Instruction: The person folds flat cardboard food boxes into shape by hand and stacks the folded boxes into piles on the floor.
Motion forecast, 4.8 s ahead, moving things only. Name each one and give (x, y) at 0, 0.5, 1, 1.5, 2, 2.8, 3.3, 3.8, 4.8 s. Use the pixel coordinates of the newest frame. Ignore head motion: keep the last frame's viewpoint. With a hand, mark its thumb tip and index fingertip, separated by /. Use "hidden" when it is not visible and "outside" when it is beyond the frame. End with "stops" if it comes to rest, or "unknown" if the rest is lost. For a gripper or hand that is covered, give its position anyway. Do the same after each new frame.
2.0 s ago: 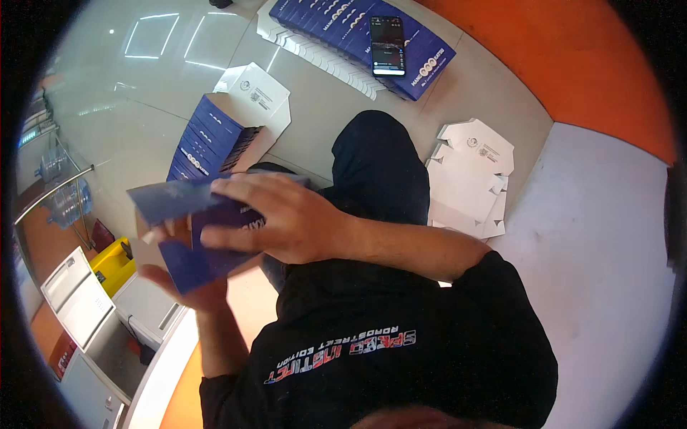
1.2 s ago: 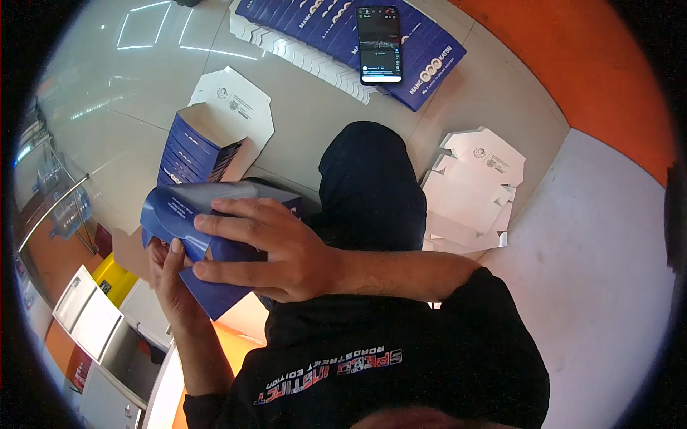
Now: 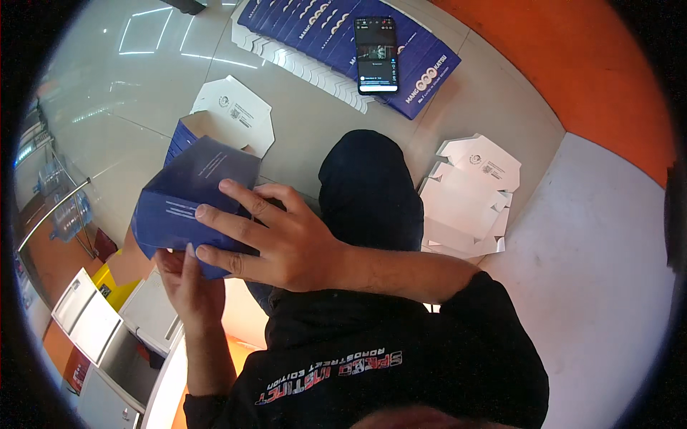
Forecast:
blue cardboard food box: (195, 204) (190, 228) (199, 212) (213, 220) (245, 217) (242, 245) (240, 245) (246, 234) (246, 265)
left hand: (185, 244)/(169, 214) (207, 262)/(183, 230) (203, 256)/(193, 223) (234, 280)/(239, 257) (234, 277)/(241, 265) (251, 289)/(258, 266) (254, 291)/(262, 271) (252, 285)/(258, 270) (266, 299)/(265, 281)
right hand: (234, 264)/(206, 247) (227, 275)/(205, 247) (233, 264)/(206, 232) (241, 257)/(220, 229) (251, 239)/(253, 208) (263, 274)/(243, 244) (263, 281)/(244, 254) (262, 268)/(248, 232) (269, 289)/(245, 276)

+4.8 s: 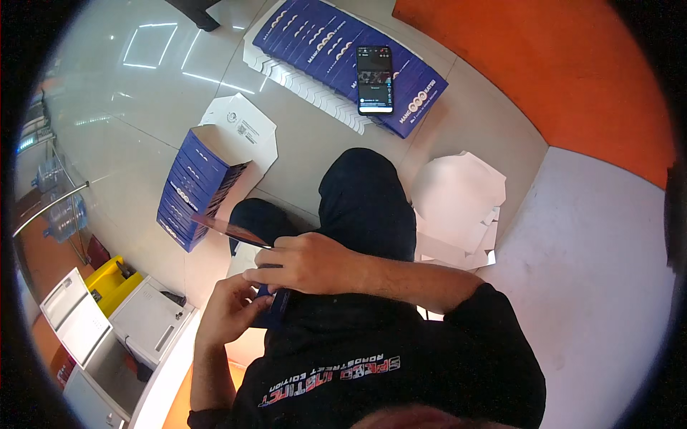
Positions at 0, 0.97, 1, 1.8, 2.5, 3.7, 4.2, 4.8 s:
blue cardboard food box: (252, 263) (256, 293) (255, 294) (247, 309) (251, 307) (241, 271) (256, 122) (241, 127)
left hand: (269, 299)/(268, 280) (282, 317)/(270, 302) (281, 317)/(268, 302) (265, 325)/(267, 318) (281, 330)/(282, 324) (221, 300)/(205, 280) (194, 176)/(177, 174) (205, 174)/(180, 172)
right hand: (274, 285)/(252, 270) (279, 307)/(258, 306) (279, 306)/(257, 306) (272, 315)/(258, 310) (274, 313)/(259, 313) (276, 289)/(256, 257) (270, 153)/(284, 128) (265, 149)/(255, 142)

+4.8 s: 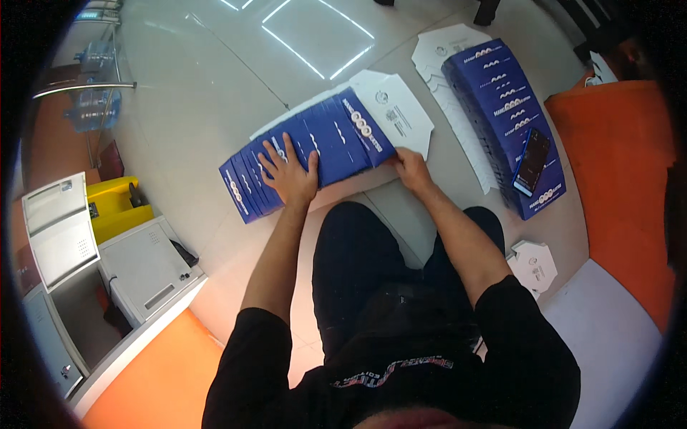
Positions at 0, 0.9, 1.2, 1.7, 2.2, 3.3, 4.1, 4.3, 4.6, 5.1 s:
blue cardboard food box: (378, 123) (377, 121) (375, 121) (373, 121) (370, 125) (380, 155) (381, 154) (380, 154) (383, 153) (382, 146)
stack of nested blue boxes: (301, 153) (301, 153) (301, 153) (301, 153) (301, 153) (308, 160) (304, 163) (304, 163) (304, 161) (316, 163)
right hand: (393, 160)/(386, 147) (384, 157)/(385, 152) (381, 157)/(387, 151) (376, 156)/(381, 153) (382, 164)/(379, 153) (387, 123)/(385, 105) (371, 115)/(366, 110) (373, 117)/(369, 112) (371, 117)/(368, 111) (367, 114)/(364, 110)

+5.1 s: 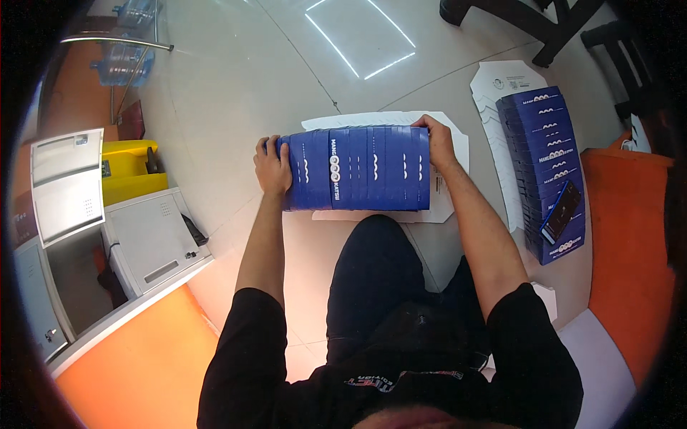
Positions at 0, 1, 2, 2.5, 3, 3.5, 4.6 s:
blue cardboard food box: (427, 167) (427, 161) (423, 151) stops
stack of nested blue boxes: (354, 168) (357, 161) (342, 149) stops
blue cardboard food box with white inside: (543, 304) (543, 304) (543, 304) (525, 350) (541, 383) (565, 412) (318, 270)
left hand: (286, 142)/(277, 132) (321, 122)/(311, 118) (334, 160)/(319, 131) (363, 232)/(351, 201) (348, 228)/(331, 197) (474, 387)/(512, 368) outside/(405, 408)
right hand: (417, 131)/(414, 126) (479, 224)/(490, 206) (485, 319)/(506, 331) (496, 328)/(505, 337) (518, 350)/(520, 354) (574, 404)/(592, 381) outside

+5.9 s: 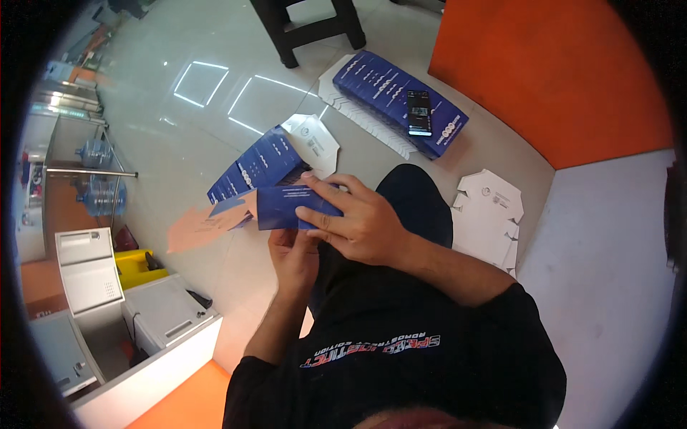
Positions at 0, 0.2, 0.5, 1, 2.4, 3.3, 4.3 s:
blue cardboard food box with white inside: (268, 209) (282, 212) (320, 205) (332, 212) (315, 259) (278, 188) (290, 251)
left hand: (307, 227)/(296, 195) (280, 217)/(283, 196) (308, 250)/(311, 231) (308, 240)/(327, 233) (339, 289)/(341, 268) (324, 270)/(298, 205) (293, 264)/(293, 250)
right hand: (316, 232)/(303, 205) (312, 246)/(299, 222) (318, 213)/(295, 192) (334, 182)/(324, 158) (341, 276)/(318, 270) (313, 221)/(323, 190) (309, 246)/(299, 233)

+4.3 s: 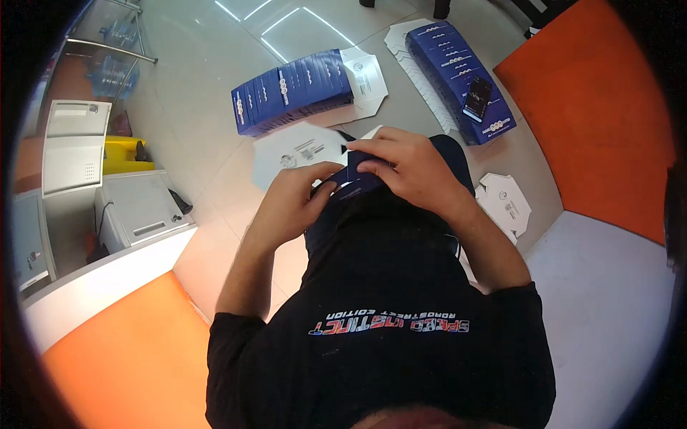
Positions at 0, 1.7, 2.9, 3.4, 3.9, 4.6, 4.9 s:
blue cardboard food box with white inside: (333, 166) (314, 142) (315, 119) (341, 102) (380, 118) (367, 66) (360, 75)
left hand: (329, 182)/(334, 167) (288, 135)/(302, 110) (324, 132)/(331, 118) (292, 88)/(316, 68) (367, 137)/(382, 119) (301, 86)/(286, 72) (302, 87)/(286, 72)
right hand: (364, 166)/(358, 149) (340, 194)/(328, 151) (368, 152)/(357, 124) (384, 169)/(395, 114) (407, 158)/(406, 129) (359, 86)/(364, 81) (356, 90)/(355, 85)

